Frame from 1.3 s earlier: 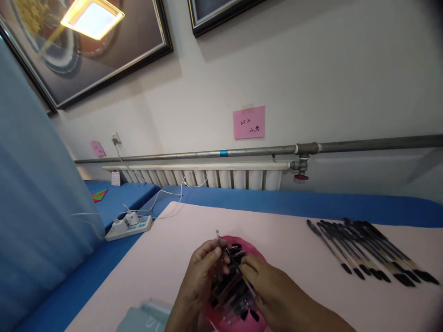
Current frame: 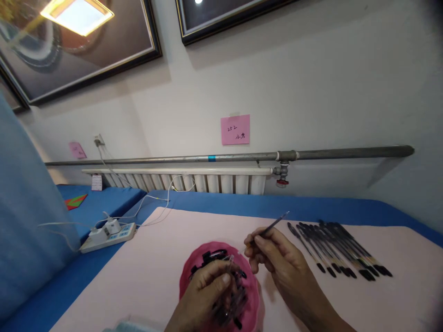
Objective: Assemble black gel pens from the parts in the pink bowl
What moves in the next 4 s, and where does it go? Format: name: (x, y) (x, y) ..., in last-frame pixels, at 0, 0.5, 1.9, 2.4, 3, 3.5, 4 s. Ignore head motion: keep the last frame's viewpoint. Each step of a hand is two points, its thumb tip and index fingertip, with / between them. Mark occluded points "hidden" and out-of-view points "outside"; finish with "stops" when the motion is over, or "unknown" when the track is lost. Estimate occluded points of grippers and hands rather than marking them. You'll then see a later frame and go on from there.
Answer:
clear pen barrel: (229, 269) (232, 268) (183, 252) (178, 249) (186, 253) (195, 256) (207, 256)
black ink refill: (267, 230) (260, 234) (176, 242) (171, 240) (181, 241) (187, 245) (196, 252)
left hand: (230, 274)/(238, 269) (234, 276)/(241, 273) (178, 240)/(179, 231) (173, 239)/(174, 229) (184, 241)/(186, 233) (193, 247)/(194, 242) (210, 251)/(207, 250)
right hand: (255, 234)/(251, 241) (251, 239)/(246, 244) (238, 255)/(238, 262) (239, 264)/(237, 273) (236, 309)/(233, 328) (235, 313)/(227, 319) (229, 259)/(229, 259)

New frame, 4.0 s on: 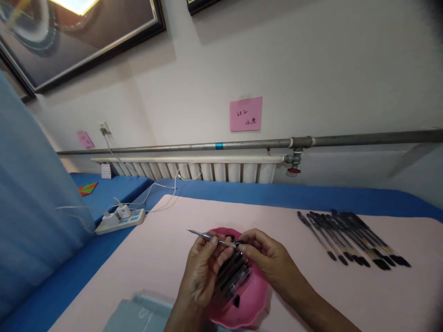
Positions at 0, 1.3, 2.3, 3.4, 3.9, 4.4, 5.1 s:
clear pen barrel: (217, 241) (217, 242) (189, 240) (183, 241) (188, 242) (196, 244) (221, 245)
black ink refill: (206, 237) (205, 237) (182, 225) (180, 221) (185, 221) (199, 223) (227, 236)
left hand: (220, 236)/(217, 235) (223, 237)/(220, 238) (191, 227)/(193, 224) (184, 223)/(188, 224) (189, 224)/(194, 226) (201, 228)/(207, 232) (227, 242)/(230, 254)
right hand: (240, 244)/(239, 244) (239, 253)/(237, 256) (250, 237)/(245, 239) (237, 254)/(235, 258) (235, 263)/(229, 266) (235, 247)/(230, 255) (242, 218)/(230, 218)

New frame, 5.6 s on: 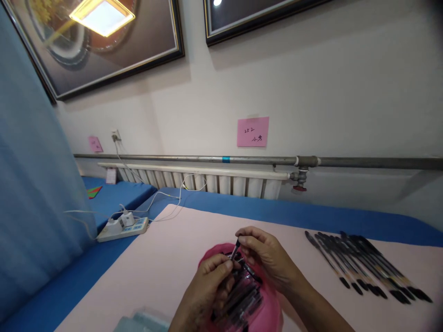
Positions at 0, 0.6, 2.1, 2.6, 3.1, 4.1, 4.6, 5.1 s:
clear pen barrel: (228, 263) (222, 271) (191, 253) (191, 252) (196, 256) (222, 269) (224, 268) (224, 272)
black pen grip sleeve: (238, 243) (230, 248) (191, 231) (191, 231) (197, 233) (228, 247) stops
left hand: (233, 257)/(237, 267) (225, 250)/(228, 263) (193, 235)/(195, 234) (193, 235)/(195, 234) (196, 235)/(200, 237) (224, 247)/(231, 255) (223, 248)/(229, 258) (226, 248)/(229, 259)
right hand: (239, 236)/(237, 235) (227, 245)/(231, 252) unknown

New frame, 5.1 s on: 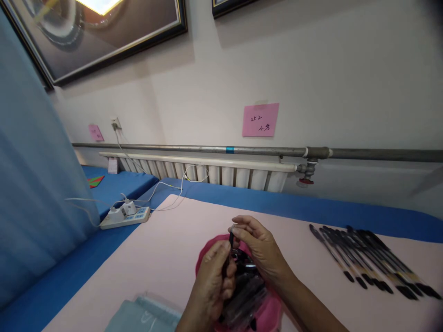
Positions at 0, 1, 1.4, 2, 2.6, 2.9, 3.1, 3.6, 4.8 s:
clear pen barrel: (226, 263) (228, 262) (229, 260) (228, 262) (202, 248) (219, 260) (232, 263) (237, 259) (259, 254)
black pen grip sleeve: (231, 239) (233, 239) (233, 240) (233, 241) (204, 226) (225, 239) (238, 245) (243, 247) (254, 241)
silver pen tip cone: (232, 229) (233, 229) (234, 229) (235, 229) (205, 218) (227, 230) (242, 237) (246, 239) hidden
pen cap with black clip: hidden hidden hidden hidden hidden (250, 239) (262, 225) (254, 226) (251, 227)
left hand: (229, 239)/(232, 250) (230, 239)/(231, 253) (230, 239)/(231, 254) (231, 241)/(230, 255) (206, 229)/(212, 231) (222, 238)/(228, 244) (235, 245)/(240, 254) (242, 248)/(246, 256) (238, 250)/(239, 245)
right hand: (233, 227)/(232, 220) (234, 227)/(230, 226) (234, 229)/(229, 227) (234, 231)/(228, 231) (256, 269)/(245, 271) (255, 246)/(249, 247) (259, 229)/(257, 232) (253, 227)/(253, 232) (270, 280)/(264, 271)

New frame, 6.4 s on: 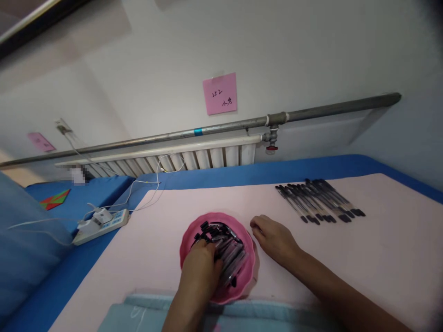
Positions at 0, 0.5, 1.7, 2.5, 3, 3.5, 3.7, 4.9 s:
clear pen barrel: hidden hidden (251, 219) (253, 221) (260, 212) (256, 247) (241, 253) (240, 259)
black ink refill: hidden hidden hidden (226, 232) (221, 227) (208, 231) (201, 225) (205, 226)
left hand: (217, 259)/(221, 257) (213, 258)/(220, 249) (216, 245)/(219, 244) (229, 234)/(229, 239) (224, 232)/(224, 237) (208, 226)/(205, 223) (200, 224)/(196, 219) (204, 224)/(201, 221)
right hand: (257, 227)/(252, 230) (257, 227)/(252, 231) (246, 215)/(244, 223) (257, 203)/(254, 210) (256, 204)/(247, 210) (242, 234)/(251, 245) (234, 259)/(250, 267) (237, 262)/(248, 272)

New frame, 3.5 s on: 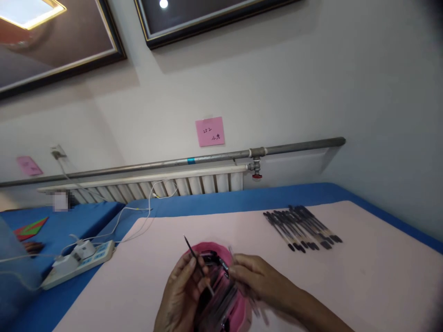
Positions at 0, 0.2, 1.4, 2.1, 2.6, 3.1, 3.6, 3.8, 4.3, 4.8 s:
clear pen barrel: (244, 279) (230, 288) (230, 295) (233, 295) (237, 303) (233, 274) (181, 260) (179, 258) (185, 261) (189, 261)
black ink refill: (198, 264) (191, 257) (195, 258) (196, 259) (212, 261) (229, 254) (172, 250) (169, 249) (175, 249) (180, 249)
black pen end plug: hidden hidden hidden hidden hidden hidden (222, 325) (222, 325) (222, 325) (217, 298)
left hand: (198, 259)/(196, 255) (191, 256)/(187, 251) (194, 255)/(192, 252) (194, 256)/(192, 253) (213, 265)/(213, 261) (249, 299)/(246, 286) (184, 256)/(181, 251) (183, 255)/(179, 248) (186, 255)/(185, 252) (191, 257)/(190, 255)
right hand: (230, 265)/(240, 278) (224, 295)/(240, 303) (227, 299)/(238, 310) (228, 299)/(237, 310) (224, 295)/(227, 302) (224, 275)/(227, 280) (231, 258)/(227, 264) unknown

